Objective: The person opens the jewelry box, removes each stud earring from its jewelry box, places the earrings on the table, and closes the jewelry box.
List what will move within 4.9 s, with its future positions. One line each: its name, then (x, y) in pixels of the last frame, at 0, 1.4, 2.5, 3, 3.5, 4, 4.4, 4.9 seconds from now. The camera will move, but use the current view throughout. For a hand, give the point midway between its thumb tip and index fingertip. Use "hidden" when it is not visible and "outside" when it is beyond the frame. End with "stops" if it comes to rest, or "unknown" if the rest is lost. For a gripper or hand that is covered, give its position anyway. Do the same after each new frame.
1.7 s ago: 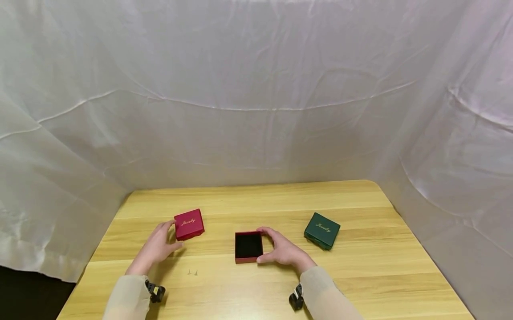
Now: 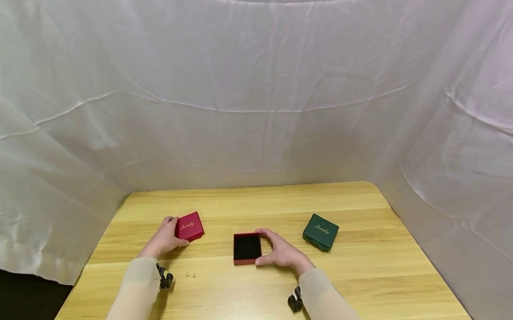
red jewelry box lid: (189, 227) (218, 229) (242, 240) (243, 240) (244, 240) (245, 241) stops
left hand: (185, 230) (213, 230) (237, 240) (239, 241) (236, 242) (237, 242) stops
right hand: (257, 246) (258, 245) (249, 239) (252, 239) (252, 239) (253, 241) stops

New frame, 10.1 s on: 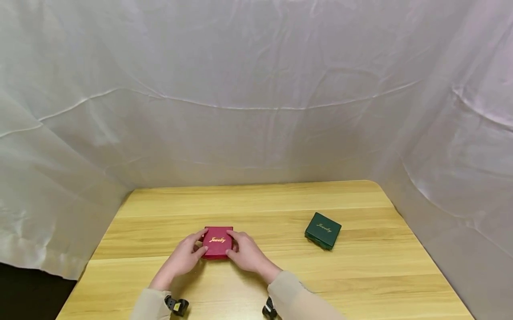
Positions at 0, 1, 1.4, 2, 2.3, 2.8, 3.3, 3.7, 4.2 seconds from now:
red jewelry box lid: (217, 242) (201, 241) (198, 241) stops
red jewelry box base: (216, 258) (200, 257) (197, 257) (196, 257) (196, 257) hidden hidden hidden hidden
left hand: (209, 237) (190, 238) (187, 238) (185, 236) (186, 232) (201, 229) (228, 230) (250, 233) (270, 234)
right hand: (228, 240) (213, 241) (210, 242) (211, 242) (216, 240) (235, 233) (261, 229) (286, 224) (317, 218)

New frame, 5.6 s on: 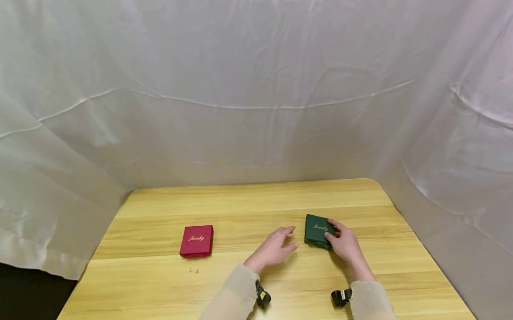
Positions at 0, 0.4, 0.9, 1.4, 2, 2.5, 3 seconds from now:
green jewelry box lid: (320, 230) (317, 231) (315, 233) (312, 233) (298, 234) (284, 237) (269, 239)
green jewelry box base: (318, 244) (316, 246) (315, 248) (312, 249) (298, 250) (284, 254) (269, 256)
left hand: (298, 235) (303, 237) (307, 239) (304, 238) (288, 235) (273, 239) (258, 241)
right hand: (328, 227) (326, 228) (324, 229) (321, 229) (307, 230) (293, 233) (279, 236)

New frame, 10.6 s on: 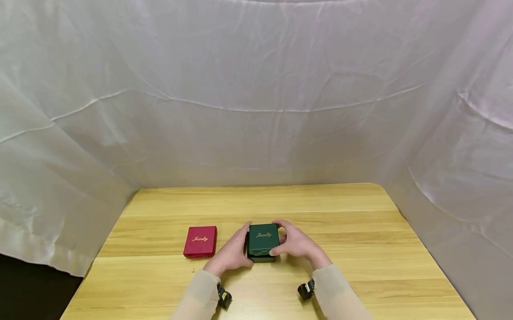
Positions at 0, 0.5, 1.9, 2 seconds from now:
green jewelry box lid: (264, 237) (276, 232) (288, 219) (288, 219)
right hand: (273, 236) (284, 231) (296, 218) (296, 218)

